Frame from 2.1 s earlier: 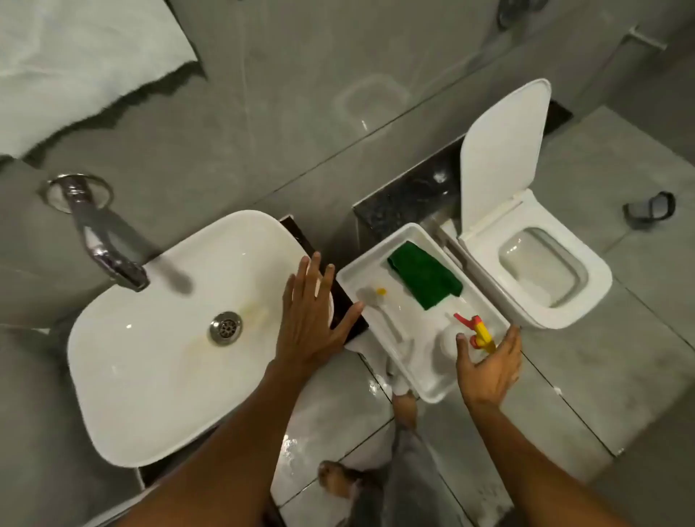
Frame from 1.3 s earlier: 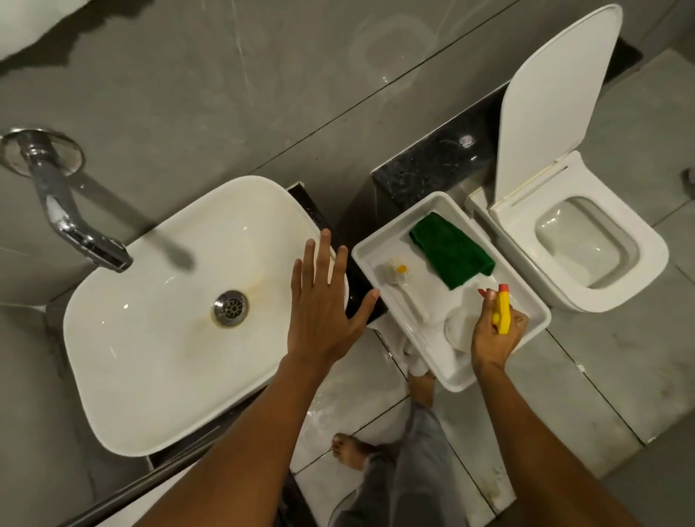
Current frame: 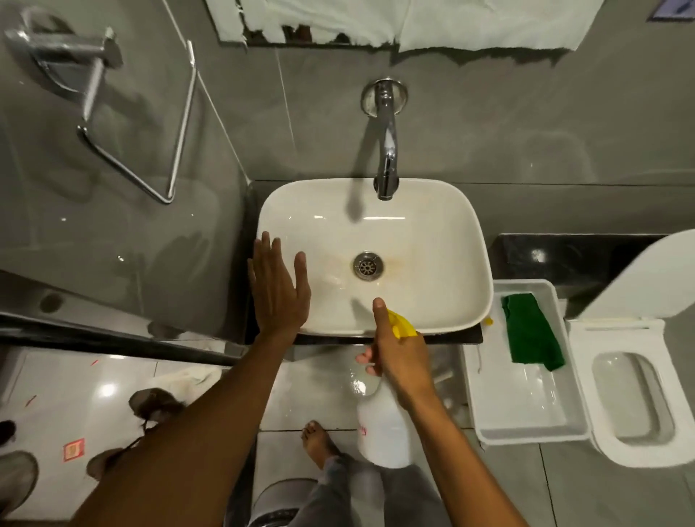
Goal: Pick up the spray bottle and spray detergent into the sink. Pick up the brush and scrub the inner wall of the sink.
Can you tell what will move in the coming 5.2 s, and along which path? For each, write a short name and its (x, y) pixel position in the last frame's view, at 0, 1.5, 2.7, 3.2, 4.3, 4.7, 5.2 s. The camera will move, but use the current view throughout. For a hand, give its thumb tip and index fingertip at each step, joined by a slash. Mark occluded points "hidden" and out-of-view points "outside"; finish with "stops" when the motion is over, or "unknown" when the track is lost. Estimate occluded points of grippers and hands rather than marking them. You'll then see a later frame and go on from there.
white spray bottle with yellow and red trigger: (387, 404) (386, 429) (419, 440) (484, 405) (556, 401) stops
left hand: (297, 256)/(276, 239) (301, 257)/(282, 248) (304, 257)/(286, 253) (397, 282)/(376, 260) (510, 300)/(500, 278) stops
right hand: (382, 297)/(364, 320) (396, 335)/(377, 342) (428, 340)/(414, 362) (501, 335)/(480, 343) (559, 383)/(577, 386) (506, 369)/(503, 376) (489, 346)/(485, 349)

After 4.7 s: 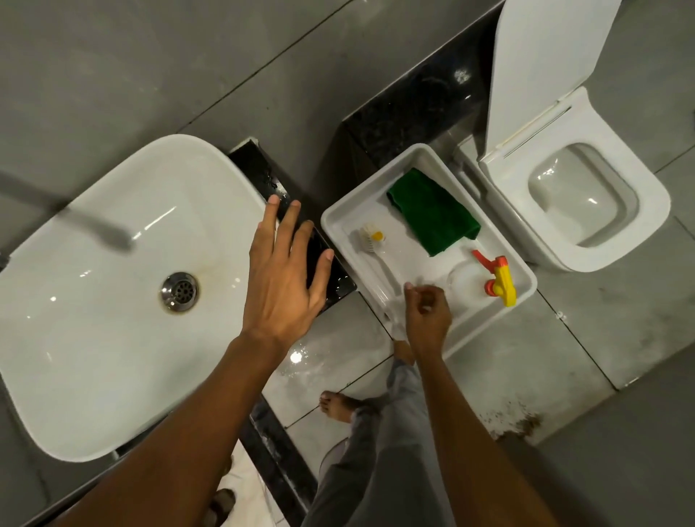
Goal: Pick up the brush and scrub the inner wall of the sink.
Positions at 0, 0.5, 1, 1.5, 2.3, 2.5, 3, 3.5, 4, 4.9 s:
white scrub brush with yellow tip: (381, 259) (381, 252) (387, 213) (204, 244) (208, 258) (103, 367) (131, 293) (226, 234) (148, 353) (84, 408)
left hand: (323, 244)/(303, 218) (322, 242)/(301, 221) (310, 253)/(273, 213) (51, 362)/(17, 355) (40, 384)/(41, 372) (41, 388)/(42, 371) (29, 395)/(27, 374) (35, 396)/(49, 382) (40, 393)/(48, 381) (35, 399)/(33, 377)
right hand: (410, 287)/(415, 291) (388, 267)/(392, 268) (397, 226)/(393, 242) (205, 261)/(242, 266) (211, 288)/(236, 281) (111, 376)/(146, 372) (146, 318)/(167, 307) (231, 262)/(258, 263) (163, 380)/(188, 357) (115, 420)/(138, 421)

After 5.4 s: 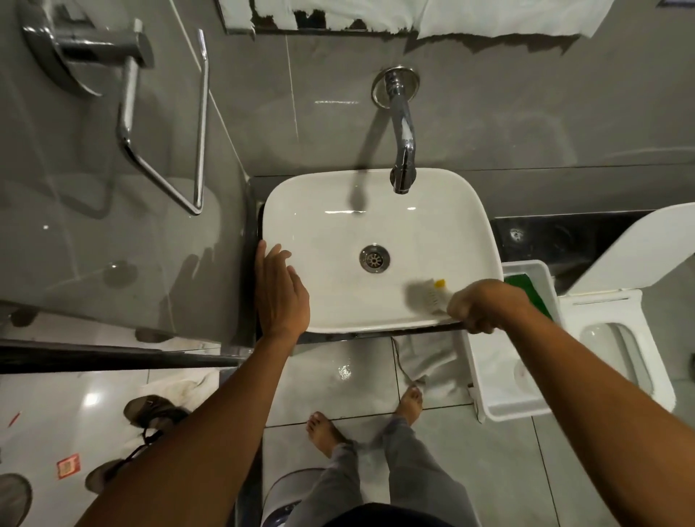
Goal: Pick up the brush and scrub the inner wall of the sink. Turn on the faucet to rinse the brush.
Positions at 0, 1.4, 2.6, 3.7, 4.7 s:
white scrub brush with yellow tip: (444, 300) (429, 264) (409, 254) (403, 251) (405, 245)
left hand: (284, 270)/(287, 259) (288, 269)/(289, 259) (424, 170)/(401, 173) (416, 180)/(398, 177) (413, 185)/(401, 169)
right hand: (465, 316)/(477, 325) (429, 286)/(434, 284) (419, 270)/(416, 286) (417, 262)/(418, 275) (426, 261)/(424, 273)

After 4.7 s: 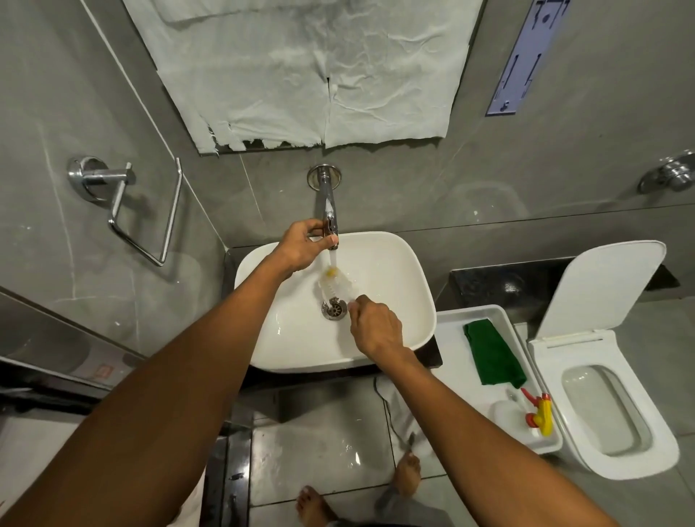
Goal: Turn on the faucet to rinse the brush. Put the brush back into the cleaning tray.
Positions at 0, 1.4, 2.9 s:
white scrub brush with yellow tip: (341, 290) (354, 295) (449, 355)
left hand: (336, 242)/(330, 233) (341, 236)/(318, 221) (457, 313)/(439, 296)
right hand: (356, 301)/(361, 313) (359, 309)/(364, 319) (456, 362)/(454, 364)

